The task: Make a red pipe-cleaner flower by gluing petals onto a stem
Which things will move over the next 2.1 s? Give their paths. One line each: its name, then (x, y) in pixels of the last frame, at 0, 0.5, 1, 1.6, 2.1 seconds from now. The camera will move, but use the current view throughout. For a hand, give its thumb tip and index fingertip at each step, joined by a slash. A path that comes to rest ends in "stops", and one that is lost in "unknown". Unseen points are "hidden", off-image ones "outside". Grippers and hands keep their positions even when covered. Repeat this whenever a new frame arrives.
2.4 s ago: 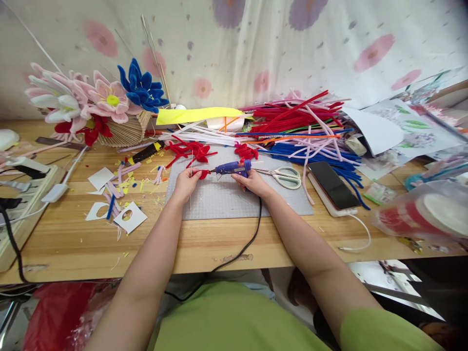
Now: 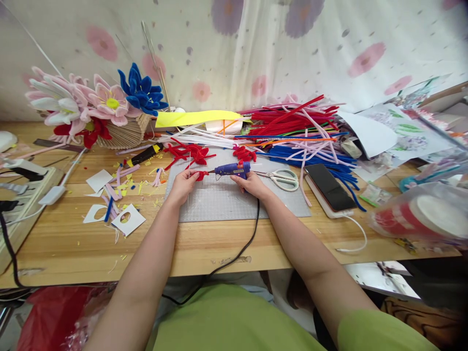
blue hot glue gun: (232, 170) (232, 170) (239, 163) (240, 166) (242, 169)
thin white wire stem: (189, 182) (189, 182) (188, 181) (190, 181) (194, 162)
right hand: (229, 176)/(237, 182) (229, 177)/(235, 181) (235, 168)/(239, 173) (239, 175)/(247, 162) (206, 159)/(206, 163)

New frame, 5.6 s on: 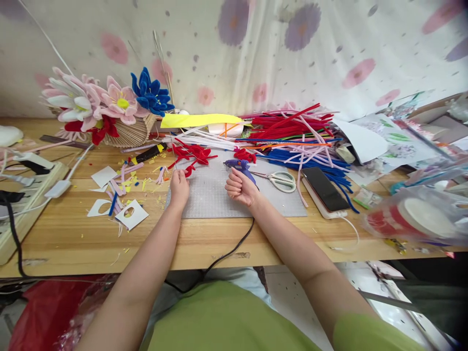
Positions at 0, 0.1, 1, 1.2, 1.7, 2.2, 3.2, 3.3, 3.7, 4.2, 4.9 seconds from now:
right hand: (230, 169)/(240, 182) (228, 167)/(238, 181) (210, 165)/(207, 169) (216, 178)/(212, 176) (218, 179)/(217, 181) (214, 181)/(212, 182) (212, 181)/(210, 183) stops

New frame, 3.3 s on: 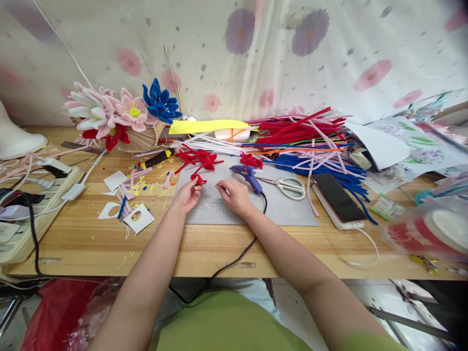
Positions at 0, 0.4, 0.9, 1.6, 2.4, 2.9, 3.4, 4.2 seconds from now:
left hand: (198, 178)/(199, 178) (199, 179)/(200, 179) (199, 180)/(201, 179) (200, 180)/(203, 180) (204, 176)/(207, 174) (204, 174)/(203, 174) (203, 173)/(200, 174) (204, 170)/(201, 175)
right hand: (217, 186)/(215, 189) (217, 187)/(214, 188) (217, 186)/(215, 188) (216, 186)/(214, 188) (215, 185)/(208, 181) (208, 183)/(202, 181) (205, 182)/(202, 180) (202, 181)/(207, 182)

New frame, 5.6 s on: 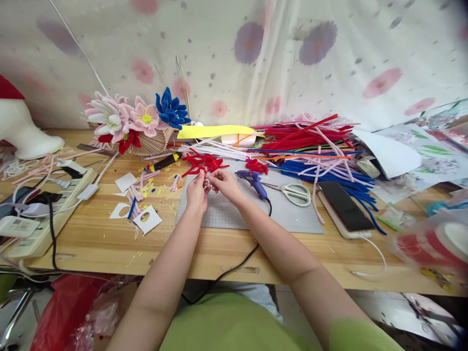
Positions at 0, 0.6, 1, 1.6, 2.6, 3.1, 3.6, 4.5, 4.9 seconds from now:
red pipe-cleaner petal piece: (199, 171) (217, 149) (217, 159) (214, 170) (221, 179) (216, 176) (210, 178) (208, 179) (206, 182)
thin white wire stem: (208, 181) (229, 187) (231, 192) hidden (230, 182) (227, 181) (221, 188) stops
left hand: (206, 168)/(207, 173) (215, 181)/(215, 184) (216, 177)/(218, 187) (229, 192)/(222, 188) (190, 175)/(190, 172) (221, 178)/(222, 176) (219, 174)/(217, 176) (213, 175)/(214, 175) (216, 175)/(214, 179)
right hand: (205, 177)/(211, 178) (220, 164)/(224, 166) (220, 167)/(223, 170) (222, 177)/(225, 178) (233, 184)/(231, 186) (228, 179)/(230, 182) (221, 184)/(224, 190) (218, 186)/(223, 191) (218, 188)/(220, 192)

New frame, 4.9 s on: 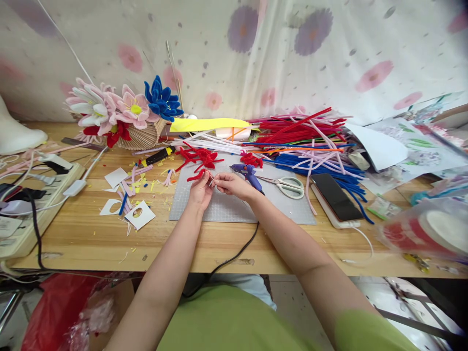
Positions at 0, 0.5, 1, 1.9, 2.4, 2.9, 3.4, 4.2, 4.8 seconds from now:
red pipe-cleaner petal piece: (200, 175) (199, 175) (202, 169) (200, 165) (204, 166) (204, 166) (205, 166) (203, 166) (199, 168)
left hand: (210, 169)/(208, 173) (208, 168)/(208, 172) (208, 165)/(211, 165) (203, 163)/(203, 165) (199, 164)/(205, 165) (200, 166)/(204, 166) (200, 168)/(202, 167) (200, 167)/(202, 168) (199, 164)/(203, 168)
right hand: (212, 182)/(214, 186) (208, 174)/(211, 177) (209, 170)/(213, 172) (205, 170)/(205, 172) (207, 169)/(209, 171) (206, 171)/(209, 174) (208, 171)/(210, 174) (207, 170)/(208, 174) (205, 170)/(206, 173)

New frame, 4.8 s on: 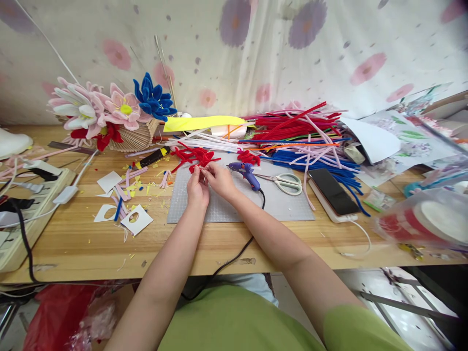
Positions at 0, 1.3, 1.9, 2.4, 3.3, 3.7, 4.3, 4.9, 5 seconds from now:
red pipe-cleaner petal piece: (196, 169) (192, 173) (188, 163) (185, 163) (184, 160) (183, 164) hidden hidden hidden
thin white wire stem: hidden (199, 179) (198, 171) (196, 171) (198, 184) (194, 192) hidden hidden hidden
left hand: (196, 164)/(199, 168) (189, 162)/(189, 167) (192, 165)/(192, 161) (197, 164)/(195, 162) (185, 161)/(186, 159) (190, 165)/(192, 157) (202, 153)/(201, 150) (199, 163)/(199, 158) (200, 165)/(199, 159)
right hand: (202, 170)/(203, 173) (199, 182)/(204, 186) (209, 187)/(211, 191) (210, 187)/(211, 191) (208, 192)/(212, 197) (220, 190)/(222, 195) (218, 172)/(220, 155) (206, 172)/(205, 153) (206, 172)/(204, 155)

